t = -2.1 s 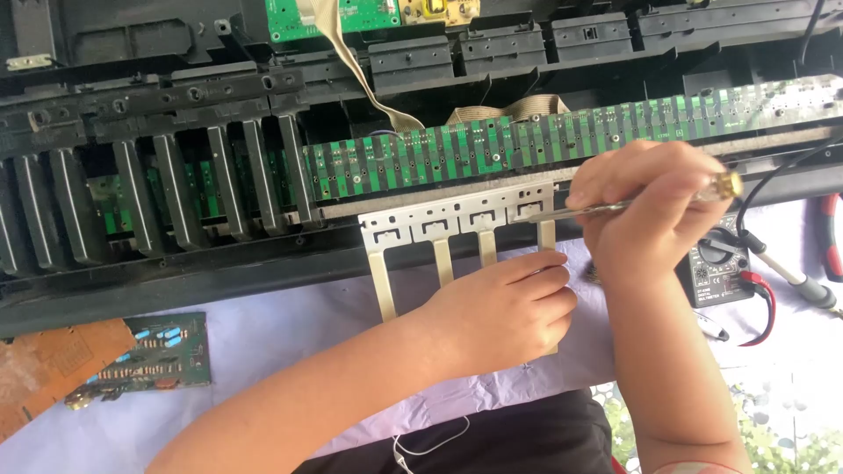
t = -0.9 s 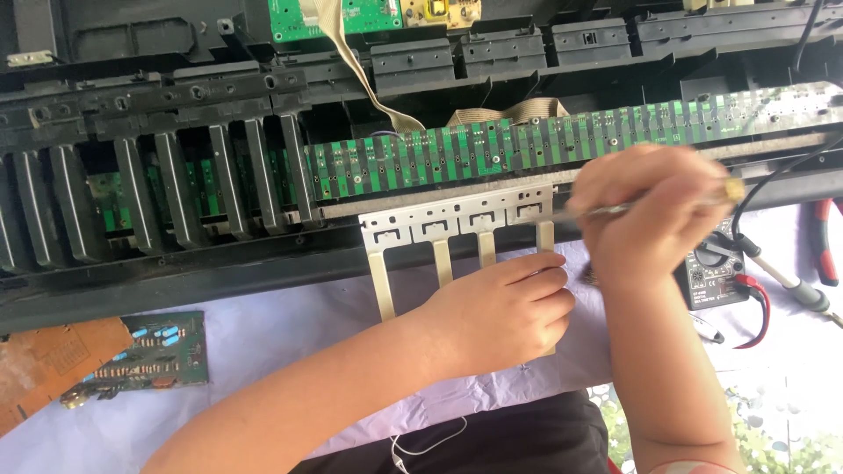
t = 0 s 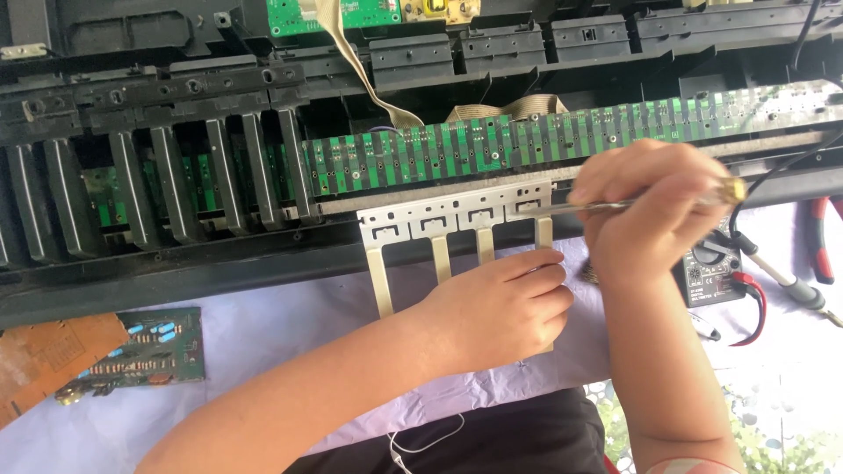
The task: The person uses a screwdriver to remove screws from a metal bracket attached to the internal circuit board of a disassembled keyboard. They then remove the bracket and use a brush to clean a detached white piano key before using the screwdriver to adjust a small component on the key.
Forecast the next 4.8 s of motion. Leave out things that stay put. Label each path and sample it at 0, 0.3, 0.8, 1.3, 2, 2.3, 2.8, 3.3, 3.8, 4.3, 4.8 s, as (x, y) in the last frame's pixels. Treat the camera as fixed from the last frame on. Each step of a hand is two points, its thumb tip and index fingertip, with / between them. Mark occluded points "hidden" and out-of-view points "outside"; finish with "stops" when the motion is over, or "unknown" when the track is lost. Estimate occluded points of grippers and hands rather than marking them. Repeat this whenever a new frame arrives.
clear-handled screwdriver with gold cap: (637, 203) (632, 205) (644, 200) (634, 202) (603, 204) (598, 206) (595, 201) (585, 208) (596, 208) (554, 222) (549, 221)
right hand: (705, 187)/(614, 202) (685, 177)/(609, 204) (714, 167)/(633, 197) (693, 171)/(616, 202) (653, 160)/(590, 202) (650, 178)/(577, 201) (653, 153)/(581, 196) (623, 153)/(572, 207) (653, 154)/(586, 203) (561, 200)/(528, 223) (570, 200)/(530, 218)

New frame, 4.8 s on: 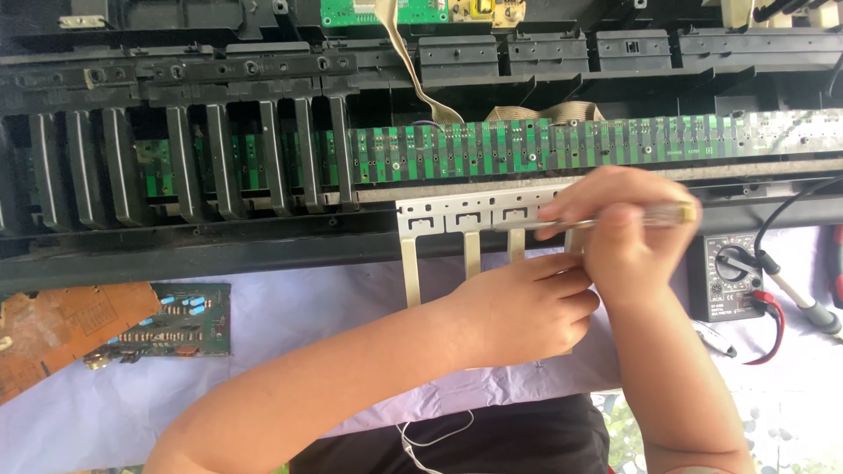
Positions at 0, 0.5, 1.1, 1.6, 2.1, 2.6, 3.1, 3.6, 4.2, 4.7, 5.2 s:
clear-handled screwdriver with gold cap: (593, 221) (662, 215) (634, 212) (651, 207) (652, 202) (710, 211) (748, 205) (553, 193) (550, 188) stops
white piano key assembly: (494, 261) (493, 260) (492, 262) (493, 261) (492, 262) (500, 271) (493, 280) (483, 273) (482, 272) (479, 272) (487, 270)
left hand: (567, 301)/(559, 319) (574, 299)/(556, 321) (572, 298)/(559, 316) (572, 301)/(558, 319) (573, 299)/(555, 321) (582, 306)/(602, 287) (545, 293)/(621, 286) (561, 339)/(609, 293) (560, 341)/(602, 260) (570, 348)/(575, 287) (577, 338)/(569, 298)
right hand: (620, 201)/(570, 219) (767, 205)/(643, 217) (697, 190)/(608, 212) (719, 182)/(621, 204) (709, 169)/(624, 201) (828, 186)/(702, 203) outside/(734, 186) (525, 181)/(539, 167) (526, 181)/(562, 184) (530, 182)/(568, 188) (532, 175)/(575, 196)

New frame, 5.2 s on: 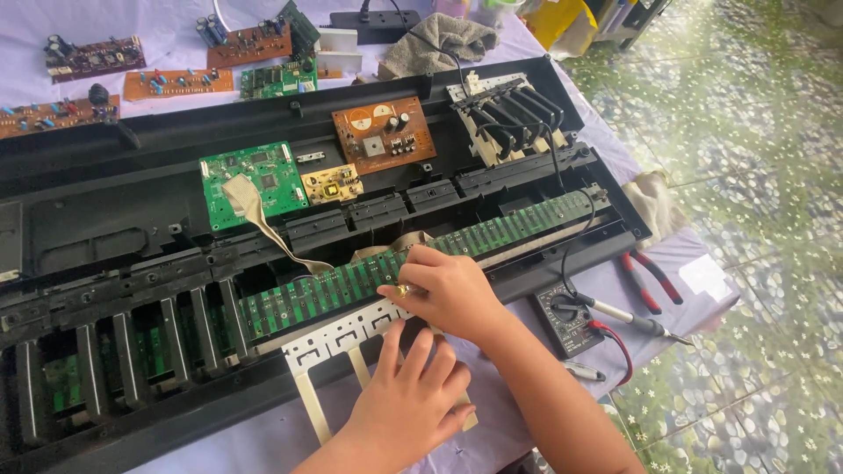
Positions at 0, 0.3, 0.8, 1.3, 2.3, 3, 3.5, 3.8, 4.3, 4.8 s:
clear-handled screwdriver with gold cap: (402, 292) (401, 292) (400, 293) (400, 295) (402, 293) (404, 293) (470, 298) (481, 280) (487, 273) (488, 266)
left hand: (471, 407)/(448, 374) (467, 405)/(447, 372) (465, 401)/(448, 374) (465, 398)/(448, 374) (465, 401)/(451, 374) (470, 406)/(453, 384) (467, 417)/(452, 399) (467, 409)/(457, 392) (469, 420)/(455, 399) (468, 418)/(456, 399)
right hand: (384, 290)/(420, 295) (383, 290)/(418, 296) (383, 289)/(419, 295) (384, 289)/(419, 295) (385, 287)/(422, 293) (389, 289)/(428, 295) (459, 279)/(437, 276) (488, 255)/(466, 291) (492, 230)/(485, 277) (498, 221)/(490, 267)

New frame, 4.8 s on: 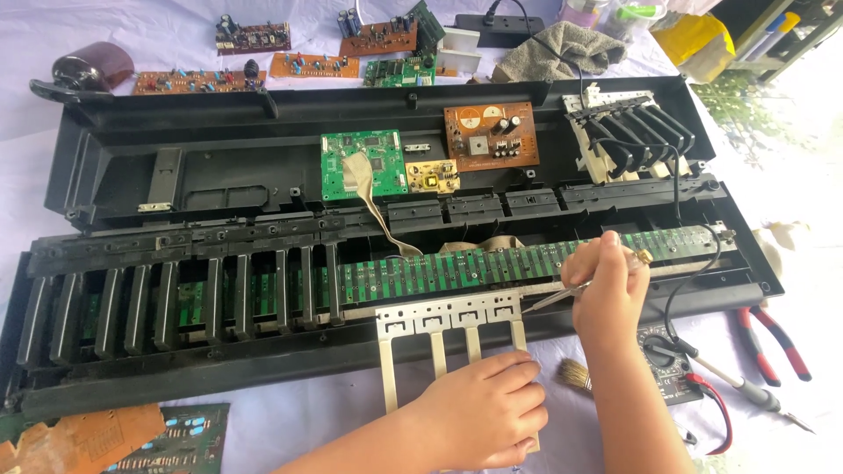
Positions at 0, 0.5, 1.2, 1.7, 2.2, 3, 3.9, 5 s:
clear-handled screwdriver with gold cap: (587, 284) (558, 283) (505, 304) (596, 292) (587, 293) (561, 288) (519, 308) (501, 314)
right hand: (608, 238)/(591, 285) (564, 266)/(553, 285) (516, 280)/(499, 303) (617, 268)/(597, 292) (610, 255)/(590, 296) (595, 251)/(559, 287) (538, 285)/(515, 307) (513, 291)/(501, 315)

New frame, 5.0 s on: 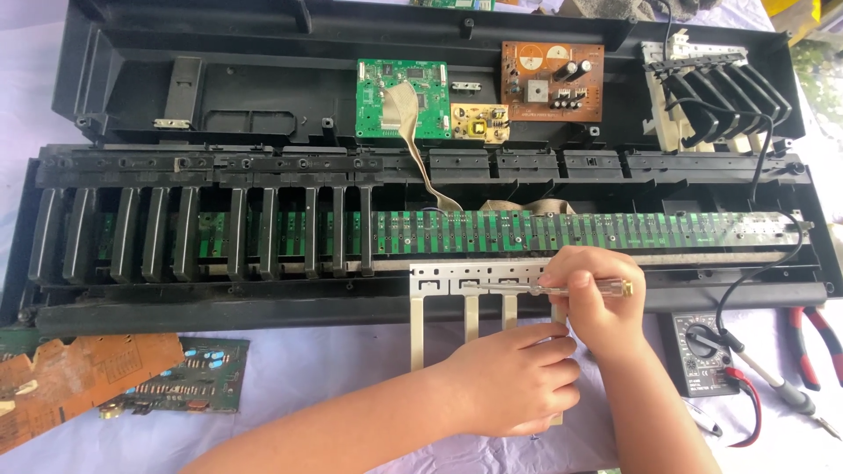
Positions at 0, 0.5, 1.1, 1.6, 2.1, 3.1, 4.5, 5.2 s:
clear-handled screwdriver with gold cap: (553, 290) (503, 306) (528, 285) (499, 293) (495, 308) (504, 310) (493, 262) (527, 237)
left hand: (558, 412)/(547, 390) (559, 408)/(551, 391) (561, 408)/(549, 390) (561, 409)/(556, 389) (559, 412)/(555, 390) (556, 411)/(553, 391) (559, 386)/(546, 396) (570, 388)/(549, 387)
right hand: (576, 268)/(550, 290) (510, 329)/(493, 309) (545, 284)/(523, 285) (512, 314)/(493, 299) (504, 320)/(488, 311) (518, 315)/(493, 315) (480, 249)/(479, 277) (508, 208)/(518, 248)

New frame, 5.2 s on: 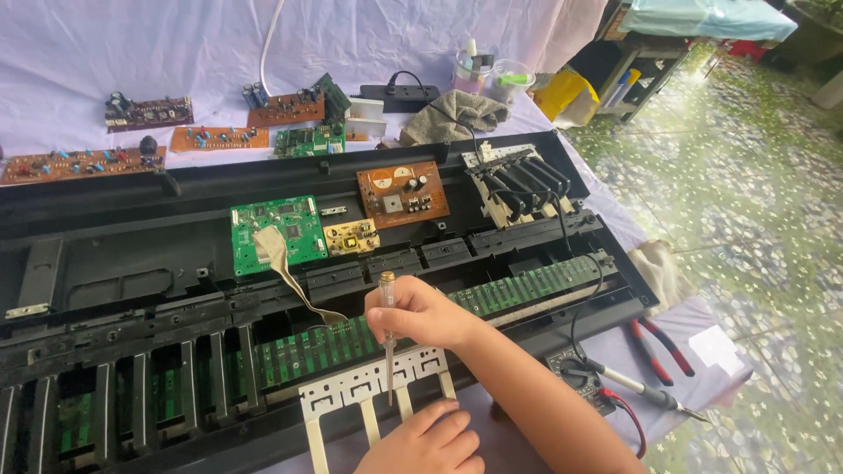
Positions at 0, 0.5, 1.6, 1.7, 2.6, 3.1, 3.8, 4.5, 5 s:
clear-handled screwdriver with gold cap: (389, 332) (409, 330) (432, 303) (426, 304) (423, 300) (439, 291) (419, 308) (360, 347) (393, 330)
left hand: (475, 456)/(461, 463) (475, 454)/(457, 461) (466, 452)/(458, 471) (475, 462)/(457, 473) outside/(460, 467) outside/(461, 468) outside/(462, 466) outside/(461, 465) outside/(460, 467)
right hand: (366, 312)/(386, 343) (380, 335)/(422, 327) (424, 268)/(432, 302) (422, 265)/(424, 303) (405, 273)/(417, 305) (412, 271)/(443, 296) (399, 289)/(413, 317) (348, 363)/(347, 365) (370, 335)/(377, 353)

